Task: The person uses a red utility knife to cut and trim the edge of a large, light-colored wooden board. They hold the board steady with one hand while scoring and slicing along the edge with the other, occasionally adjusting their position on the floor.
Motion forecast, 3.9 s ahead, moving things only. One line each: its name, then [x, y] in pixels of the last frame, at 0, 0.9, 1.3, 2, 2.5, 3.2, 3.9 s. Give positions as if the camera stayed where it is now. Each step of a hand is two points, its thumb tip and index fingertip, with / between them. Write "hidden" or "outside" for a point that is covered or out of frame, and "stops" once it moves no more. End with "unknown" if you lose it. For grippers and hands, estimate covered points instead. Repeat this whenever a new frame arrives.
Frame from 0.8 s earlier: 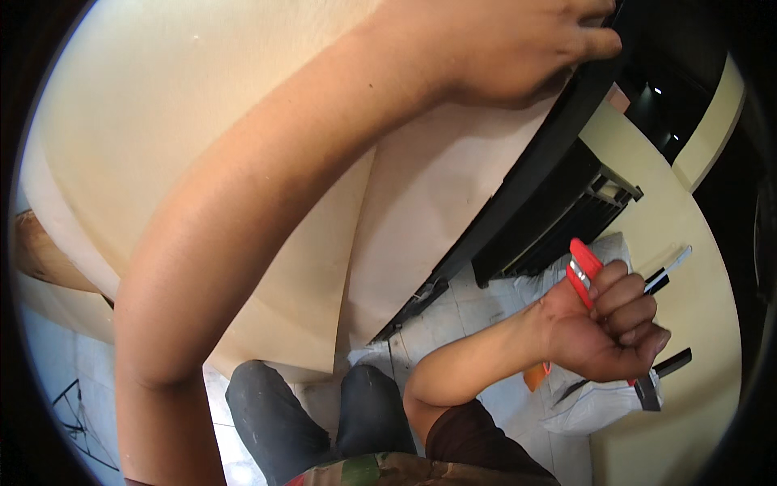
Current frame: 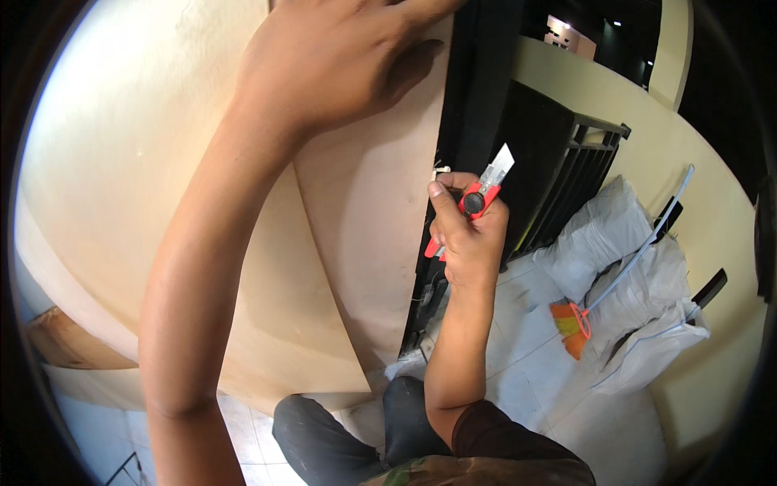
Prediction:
red utility knife: [471, 204] [424, 186] [421, 201] [410, 244] [403, 268] [426, 294] [402, 284]
left hand: [427, 41]/outside [416, 30]/outside [416, 32]/outside [417, 33]/outside [405, 27]/outside [409, 27]/outside [403, 13]/outside
right hand: [434, 185]/[437, 186] [415, 205]/[423, 219] [413, 218]/[416, 228] [406, 255]/[406, 263] [398, 278]/[405, 274] [420, 301]/[423, 297] [400, 295]/[402, 299]

